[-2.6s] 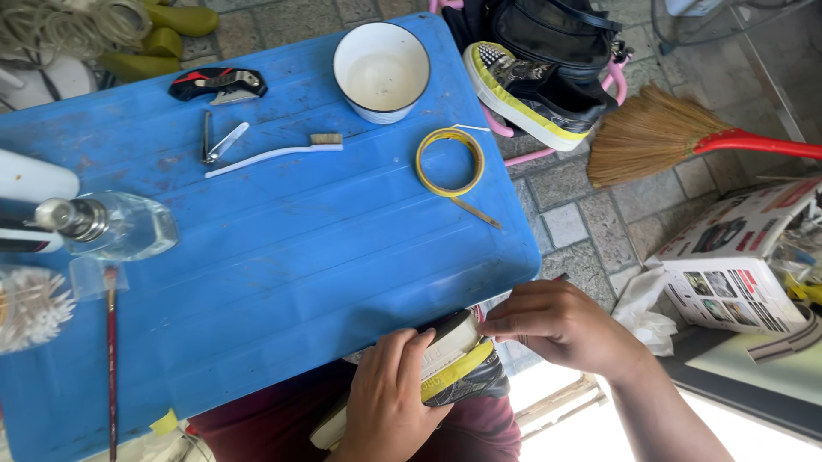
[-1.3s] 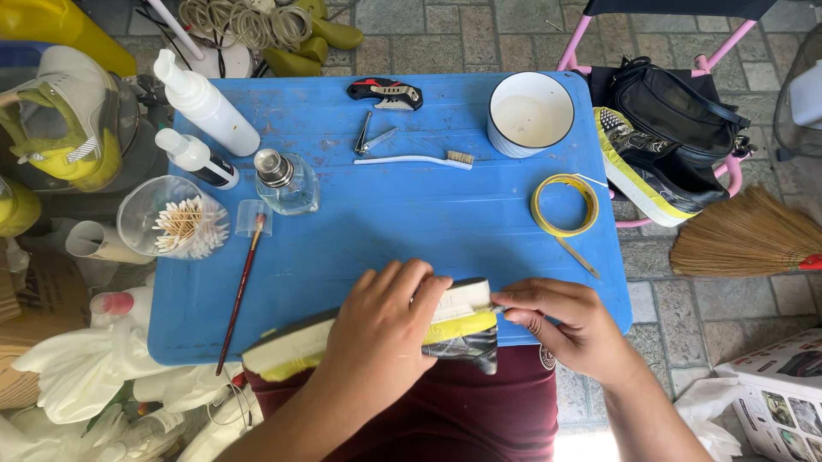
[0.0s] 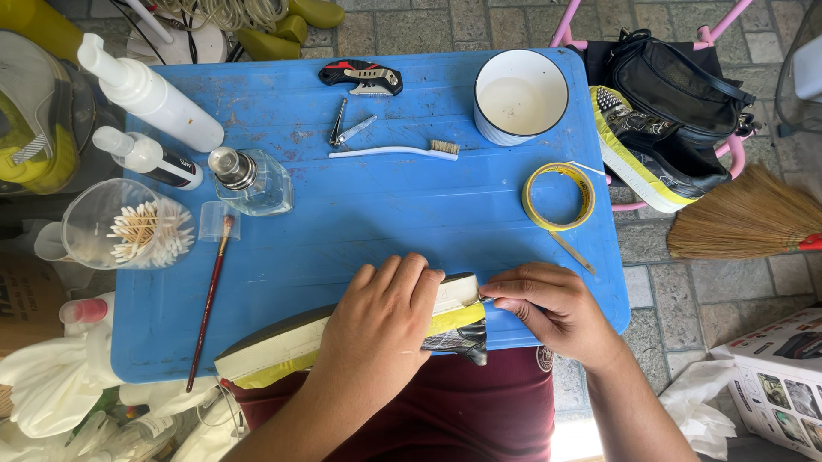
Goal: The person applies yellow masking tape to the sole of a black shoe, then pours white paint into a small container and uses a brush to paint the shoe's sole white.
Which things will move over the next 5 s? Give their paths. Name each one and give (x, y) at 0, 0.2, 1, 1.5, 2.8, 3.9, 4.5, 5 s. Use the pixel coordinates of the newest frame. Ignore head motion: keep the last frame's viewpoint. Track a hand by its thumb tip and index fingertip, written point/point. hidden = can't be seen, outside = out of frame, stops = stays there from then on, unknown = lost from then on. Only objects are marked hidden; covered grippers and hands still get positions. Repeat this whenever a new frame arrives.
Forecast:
black studded slip-on shoe with yellow tape: (360, 334) (360, 334) (357, 334) (362, 340) (468, 399) (465, 409) (448, 426) (385, 437)
slim silver utility knife: (488, 299) (488, 300) (494, 297) (497, 326) (562, 362) (537, 359) (493, 390) (431, 404)
left hand: (420, 342)/(433, 277) (420, 342)/(432, 275) (431, 355)/(431, 276) (451, 375)/(436, 292) (480, 422)/(430, 376) (503, 444)/(461, 345) outside/(452, 375) (335, 436)/(394, 379)
right hand: (496, 307)/(484, 289) (498, 308)/(484, 290) (504, 308)/(492, 290) (507, 332)/(498, 314) (540, 417)/(508, 393) (513, 398)/(485, 374) (494, 403)/(475, 390) (445, 414)/(430, 398)

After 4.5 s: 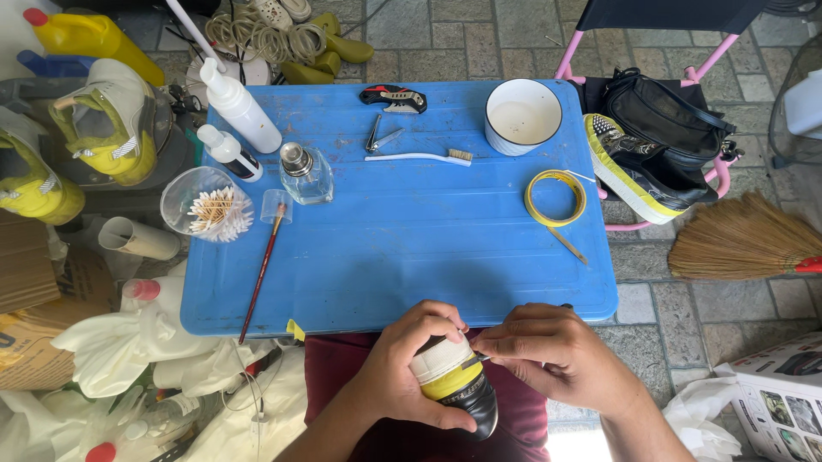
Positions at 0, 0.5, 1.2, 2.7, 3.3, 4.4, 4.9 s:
black studded slip-on shoe with yellow tape: (455, 381) (400, 386) (388, 379) (391, 341) (438, 269) (434, 266) (429, 266)
slim silver utility knife: (495, 350) (440, 368) (424, 359) (544, 342) (552, 246) (453, 308) (437, 303)
left hand: (472, 429)/(459, 338) (359, 377)/(408, 344) (335, 354)/(386, 340) (238, 311)/(284, 301) (342, 267)/(365, 251) (369, 299)/(375, 281) (338, 314)/(366, 275)
right hand: (496, 363)/(479, 348) (452, 378)/(439, 362) (440, 368)/(426, 353) (526, 316)/(503, 311) (526, 231)/(521, 212) (425, 307)/(446, 295) (407, 308)/(441, 290)

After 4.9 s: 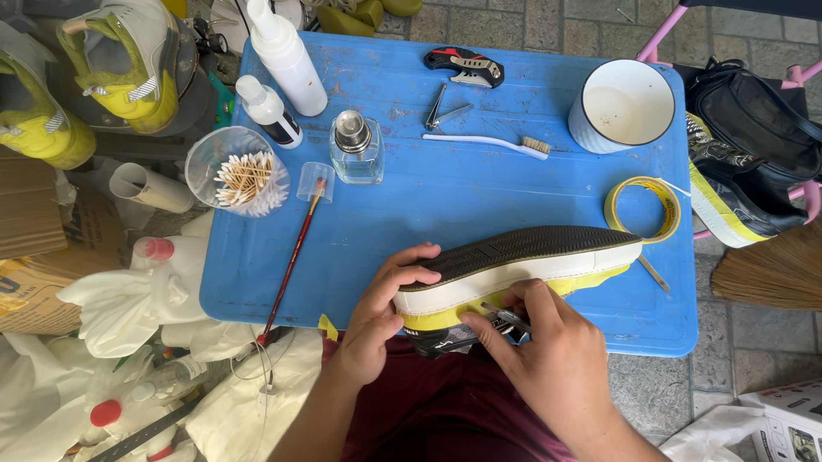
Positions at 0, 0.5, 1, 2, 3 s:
black studded slip-on shoe with yellow tape: (511, 280) (510, 282) (513, 283) (474, 266) (474, 235)
slim silver utility knife: (514, 322) (518, 324) (654, 289) (612, 266) (627, 267)
left hand: (400, 319)/(435, 279) (416, 321)/(436, 283) (443, 357)/(434, 270) (391, 293)/(396, 254) (524, 315)/(501, 255)
right hand: (475, 320)/(516, 306) (480, 318)/(515, 311) (630, 302)/(668, 280) (604, 277)/(614, 251) (585, 149)/(702, 48)

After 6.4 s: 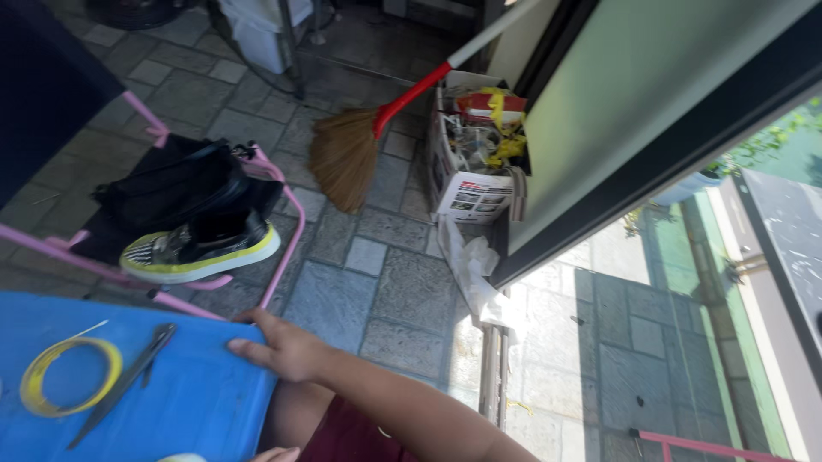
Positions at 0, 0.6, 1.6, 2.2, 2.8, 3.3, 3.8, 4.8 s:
black studded slip-on shoe with yellow tape: (182, 458) (182, 458) outside outside outside outside stops
right hand: (235, 345)/(241, 320) (367, 285)/(363, 269) outside outside outside outside outside outside

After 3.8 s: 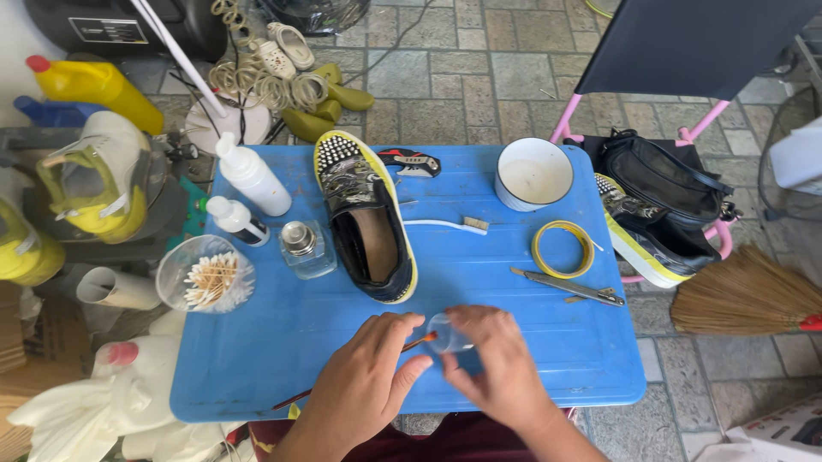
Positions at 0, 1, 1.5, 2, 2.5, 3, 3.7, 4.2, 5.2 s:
black studded slip-on shoe with yellow tape: (365, 216) (365, 216) (367, 221) (451, 238) (446, 387) (432, 382) stops
red-handled paintbrush: (360, 371) (412, 332) (437, 329) stops
small clear plastic cup: (450, 332) (520, 239) (520, 239) (520, 239) (520, 239) (520, 239) (496, 213) (491, 216) (497, 213)
glass bottle with metal cap: (306, 249) (306, 249) (306, 249) (323, 219) (340, 179) (340, 170) stops
roll of yellow masking tape: (563, 249) (563, 249) (563, 249) (563, 249) (563, 249) (563, 249) (531, 241) (498, 221) (480, 217)
white toothbrush: (439, 222) (439, 222) (439, 222) (439, 222) (439, 222) (445, 219) (403, 212) stops
left hand: (428, 362)/(416, 321) (424, 359)/(435, 337) (319, 279)/(273, 207) (335, 248)/(304, 168) (325, 195)/(317, 120) (459, 248)/(456, 229) (505, 236)/(496, 201) (489, 239)/(491, 202) (461, 251)/(461, 183)
right hand: (446, 354)/(458, 314) (502, 265)/(550, 215) (372, 314)/(391, 272) (495, 347)/(530, 327) (554, 434)/(568, 403) (571, 312)/(579, 281) (514, 274)/(555, 238) (483, 257)/(525, 218) (532, 209)/(572, 156)

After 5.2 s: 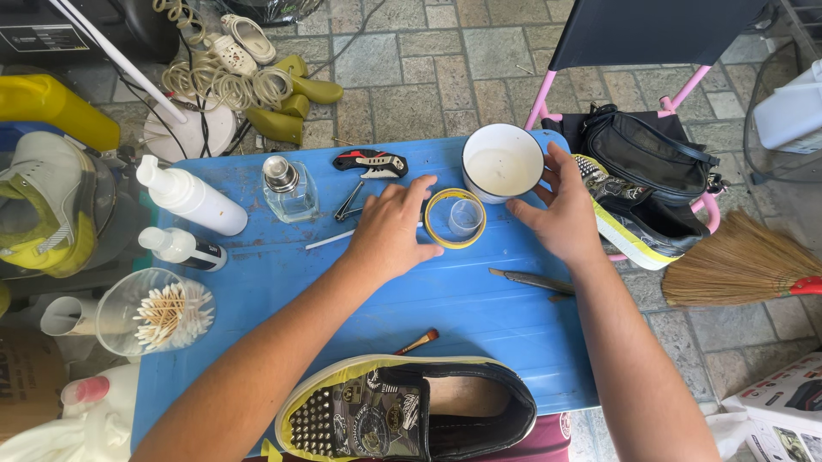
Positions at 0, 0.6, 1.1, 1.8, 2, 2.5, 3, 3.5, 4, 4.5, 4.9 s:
small clear plastic cup: (465, 216) (465, 216) (493, 214) stops
roll of yellow masking tape: (455, 218) (482, 218) (498, 215) stops
white enamel bowl: (502, 163) (463, 149) stops
small white paint bottle with black label: (184, 249) (184, 249) (184, 249) (209, 242) (312, 262) (512, 228) (541, 220) (539, 208) (528, 186) (553, 233) (556, 238)
left hand: (438, 254)/(432, 183) (469, 255)/(451, 219) (411, 239)/(401, 222) (231, 251)/(194, 236) (323, 284)/(301, 242) (501, 255)/(502, 204) (490, 234)/(491, 207) (504, 234)/(475, 226) (487, 194)/(463, 219) (523, 269)/(501, 247) (523, 274)/(510, 256)
right hand: (509, 204)/(548, 146) (494, 187)/(515, 131) (487, 252)/(532, 167) (519, 258)/(523, 243) (488, 288)/(481, 260) (550, 229)/(519, 217) (575, 218)/(552, 211) (605, 212)/(532, 213) (568, 229)/(521, 218) (582, 219)/(556, 240) (581, 217)/(542, 232)

